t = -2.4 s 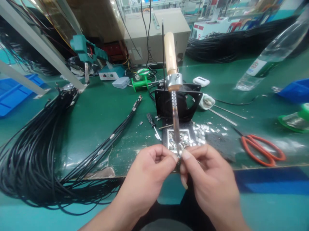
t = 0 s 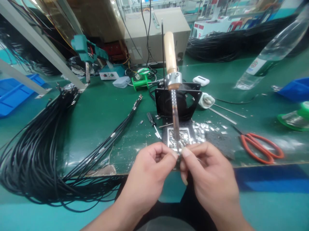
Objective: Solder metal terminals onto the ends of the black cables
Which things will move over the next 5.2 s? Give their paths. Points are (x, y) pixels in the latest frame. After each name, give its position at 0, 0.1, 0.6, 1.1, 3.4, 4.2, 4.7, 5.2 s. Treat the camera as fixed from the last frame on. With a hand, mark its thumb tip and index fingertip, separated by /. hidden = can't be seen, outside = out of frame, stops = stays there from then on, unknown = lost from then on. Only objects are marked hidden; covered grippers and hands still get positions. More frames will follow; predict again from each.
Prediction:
thin solder wire: hidden hidden hidden hidden (192, 169) (184, 161) stops
left hand: (176, 155)/(175, 165) (176, 153)/(175, 163) (180, 151)/(176, 160) (179, 156)/(175, 162) (183, 158)/(177, 164) (179, 154)/(175, 159) stops
right hand: (182, 149)/(188, 160) (182, 148)/(188, 160) (181, 148)/(187, 158) (187, 162)/(190, 170) (195, 177)/(198, 177) (190, 162)/(186, 167) (190, 164)/(186, 167) (188, 163)/(185, 164)

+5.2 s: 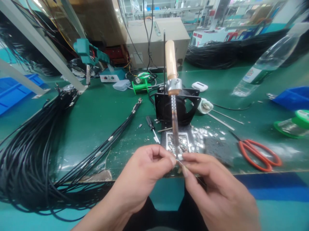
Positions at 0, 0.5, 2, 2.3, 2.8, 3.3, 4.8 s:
black cable with metal terminal: (177, 159) (177, 163) (177, 159) (177, 160) (176, 175) (177, 177) (174, 163)
left hand: (179, 161)/(175, 164) (180, 163)/(173, 169) (182, 158)/(174, 166) (184, 160)/(175, 166) (183, 174)/(175, 179) (177, 173)/(172, 169) (176, 160)/(168, 159)
right hand: (188, 169)/(184, 171) (184, 158)/(186, 170) (181, 154)/(184, 163) (180, 154)/(183, 163) (181, 173)/(183, 184) (181, 182)/(188, 193) (177, 167)/(198, 181)

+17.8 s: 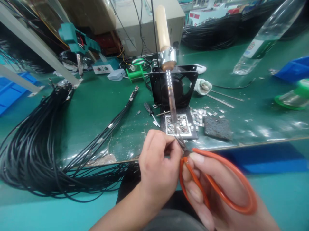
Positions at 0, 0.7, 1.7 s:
right hand: (193, 157)/(183, 180) (190, 163)/(184, 188) (190, 158)/(184, 188)

